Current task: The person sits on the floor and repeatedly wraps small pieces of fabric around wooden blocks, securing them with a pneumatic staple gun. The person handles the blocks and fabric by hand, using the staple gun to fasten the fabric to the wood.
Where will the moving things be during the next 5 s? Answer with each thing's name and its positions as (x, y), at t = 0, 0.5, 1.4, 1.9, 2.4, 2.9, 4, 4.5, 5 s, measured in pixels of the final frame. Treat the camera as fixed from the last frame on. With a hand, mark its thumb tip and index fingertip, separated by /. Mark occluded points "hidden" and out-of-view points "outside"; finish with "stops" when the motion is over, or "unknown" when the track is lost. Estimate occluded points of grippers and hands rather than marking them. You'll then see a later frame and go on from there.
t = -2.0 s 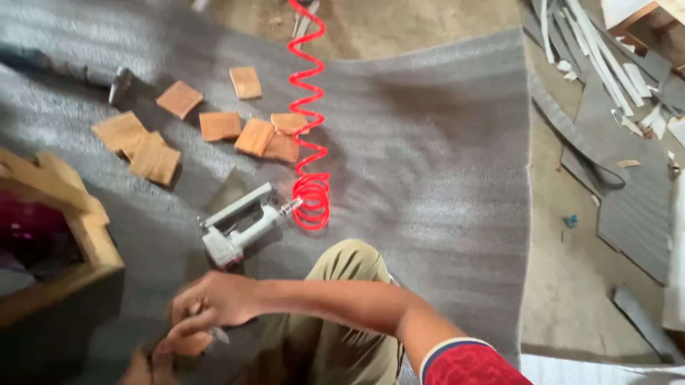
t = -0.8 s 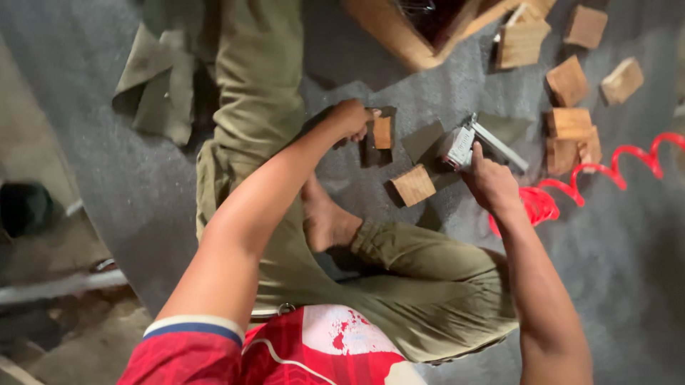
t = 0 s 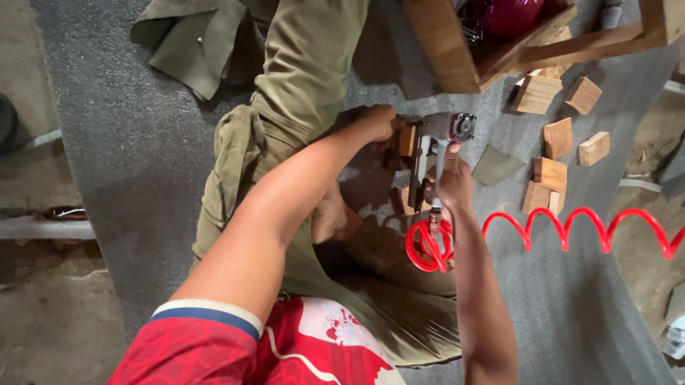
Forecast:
pneumatic staple gun: (441, 144) (451, 148) (440, 142) (478, 171) (522, 190) stops
red coiled air hose: (433, 244) (439, 242) (434, 238) (484, 248) (540, 256) stops
small wooden block: (406, 140) (412, 139) (411, 135) (422, 152) (473, 167) (492, 209) (490, 207) (485, 212) (481, 215)
olive fabric piece: (396, 156) (403, 156) (402, 145) (412, 163) (496, 147) (510, 213) (519, 181) (511, 184) (505, 191)
left hand: (411, 123)/(398, 126) (410, 131)/(401, 133) (395, 129)/(392, 128) (405, 154)/(432, 142) (466, 165)/(466, 143) (481, 218)/(503, 198) (487, 202)/(504, 191) (482, 202)/(494, 196) (489, 208)/(495, 196)
right hand: (459, 140)/(433, 170) (467, 141)/(439, 168) (455, 141)/(436, 157) (464, 179)/(481, 172) (474, 186)/(487, 163) (493, 226)/(519, 210) (491, 224)/(507, 209) (496, 219)/(512, 206) (493, 213)/(502, 203)

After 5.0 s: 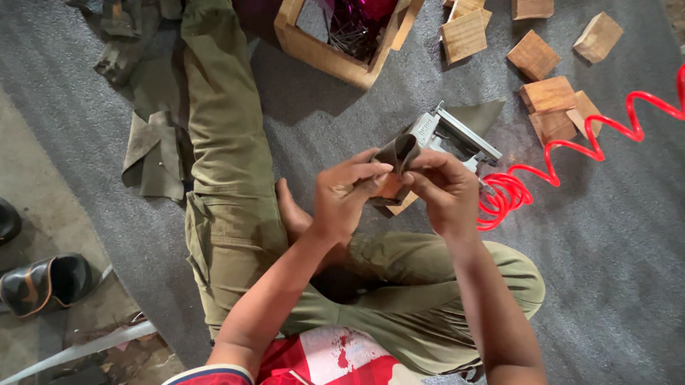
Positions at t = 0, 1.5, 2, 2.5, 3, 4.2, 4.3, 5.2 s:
pneumatic staple gun: (449, 137) (449, 137) (449, 137) (449, 137) (449, 137) (441, 133) (441, 132) (400, 136)
red coiled air hose: (504, 197) (504, 197) (504, 197) (504, 197) (504, 197) (504, 197) (504, 197) (438, 227)
small wooden block: (390, 186) (388, 187) (387, 191) (391, 198) (394, 206) (361, 147) (362, 147) (372, 146)
olive fabric piece: (399, 153) (396, 155) (392, 166) (395, 177) (402, 180) (362, 161) (363, 160) (365, 136)
left hand: (383, 177)/(387, 163) (375, 180)/(366, 156) (377, 181)/(382, 173) (375, 195)/(375, 196) (375, 206)/(375, 194) (363, 122)/(345, 139) (361, 125)/(344, 142) (362, 145)/(356, 142)
right hand: (407, 178)/(412, 164) (413, 175)/(427, 154) (415, 183)/(409, 174) (409, 192)/(416, 195) (420, 196)/(423, 202) (425, 156)/(439, 122) (425, 151)/(440, 119) (397, 150)/(401, 154)

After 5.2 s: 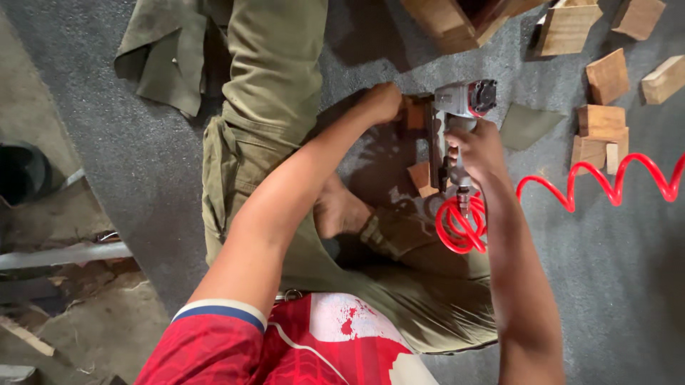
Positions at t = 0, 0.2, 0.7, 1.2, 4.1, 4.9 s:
pneumatic staple gun: (457, 120) (456, 119) (445, 120) (444, 118) (526, 148) (526, 148)
red coiled air hose: (462, 222) (458, 223) (456, 223) (454, 222) (571, 200) (571, 200)
pale wooden block: (565, 31) (565, 31) (565, 31) (565, 31) (565, 31) (577, 67)
left hand: (405, 112)/(397, 105) (403, 110)/(399, 106) (410, 104)/(404, 119) (401, 117)/(396, 127) unknown
right hand: (447, 133)/(451, 138) (444, 133)/(449, 141) (437, 132)/(440, 137) (434, 130)/(438, 137) (469, 132)/(474, 119) (544, 74)/(587, 62)

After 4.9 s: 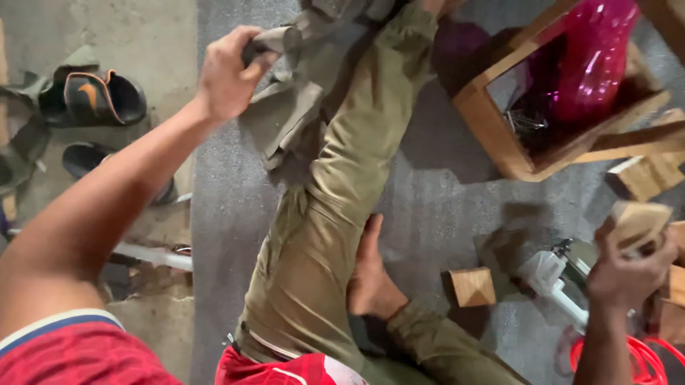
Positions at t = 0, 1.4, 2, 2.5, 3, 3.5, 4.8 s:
pneumatic staple gun: (559, 280) (559, 280) (559, 280) (559, 280) (559, 280) (559, 280) (517, 246)
red coiled air hose: (637, 361) (637, 361) (637, 361) (637, 361) (637, 361) (637, 361) (503, 358)
pale wooden block: (638, 226) (449, 217) (448, 219) (452, 219) (452, 220) (452, 221) (460, 226)
olive fabric piece: (278, 48) (463, 196) (465, 198) (468, 201) (473, 205) (474, 209) (448, 199)
left hand: (275, 51)/(270, 31) (451, 188)/(443, 181) (449, 188)/(442, 180) (464, 189)/(472, 175) (471, 197)/(471, 192) (466, 203)/(469, 198) (445, 230)/(458, 208)
right hand: (600, 223)/(652, 223) (453, 230)/(468, 190) (450, 236)/(467, 195) (446, 237)/(457, 210) (450, 235)/(451, 216) (451, 238)/(453, 211) (508, 256)/(511, 261)

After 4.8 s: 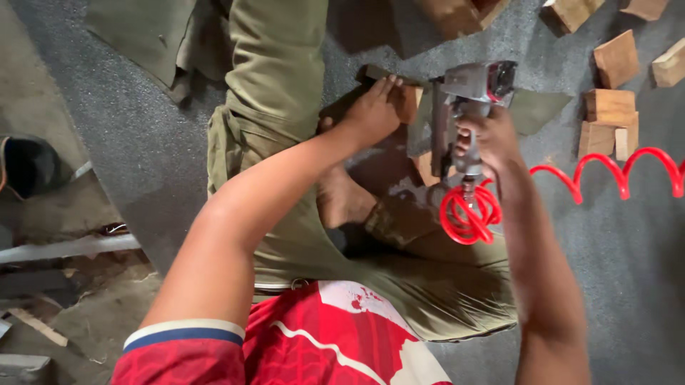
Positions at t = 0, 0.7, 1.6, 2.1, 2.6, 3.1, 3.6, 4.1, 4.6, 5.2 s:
pneumatic staple gun: (468, 105) (453, 108) (427, 98) (484, 120) (508, 145) (498, 140) stops
red coiled air hose: (471, 212) (455, 213) (438, 203) (514, 206) (536, 200) stops
pale wooden block: (409, 103) (412, 102) (391, 98) (409, 96) (385, 103) (370, 120) (369, 127) (369, 126) (379, 119) (381, 117)
olive fabric piece: (391, 77) (392, 78) (381, 72) (382, 71) (402, 99) (387, 96) (379, 108) (376, 110) (390, 105) (393, 105)
left hand: (395, 112)/(403, 84) (392, 123)/(407, 89) (376, 87)/(371, 71) (400, 98)/(434, 53) (375, 98)/(394, 68) (355, 116)/(394, 94) (382, 106)/(396, 81) (385, 100)/(387, 88) (393, 91)/(392, 88) (402, 99)/(400, 91)
right hand: (460, 118)/(464, 122) (440, 121)/(443, 115) (418, 114)/(418, 112) (474, 134)/(490, 118) (466, 135)/(480, 117) (394, 117)/(418, 105) (396, 110)/(398, 104) (383, 111)/(388, 107) (405, 113)/(406, 103) (406, 106)/(405, 100)

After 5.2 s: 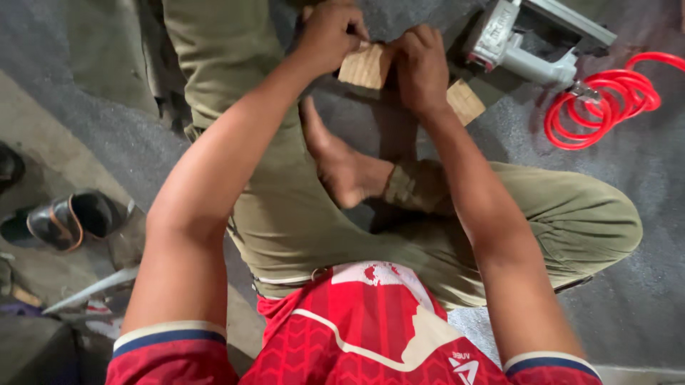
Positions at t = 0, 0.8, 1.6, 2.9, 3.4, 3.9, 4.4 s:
pneumatic staple gun: (530, 45) (530, 45) (523, 30) (418, 30) (419, 25) (423, 17) (406, 20)
red coiled air hose: (599, 107) (599, 107) (599, 107) (447, 169) (453, 163) (460, 159) (451, 157)
pale wooden block: (365, 66) (360, 78) (394, 33) (405, 29) (406, 22) (404, 23) (391, 25)
olive fabric piece: (375, 47) (364, 57) (415, 36) (370, 10) stops
left hand: (384, 36)/(378, 27) (360, 57)/(367, 44) (386, 61)/(386, 1) (408, 44)/outside (406, 60)/(402, 6) (388, 46)/(392, 4) (377, 38)/outside
right hand: (390, 43)/(385, 37) (394, 88)/(382, 69) (488, 62)/(525, 11) (423, 43)/(425, 45) (427, 44)/(426, 47) (432, 36)/(432, 38) (412, 37)/(413, 39)

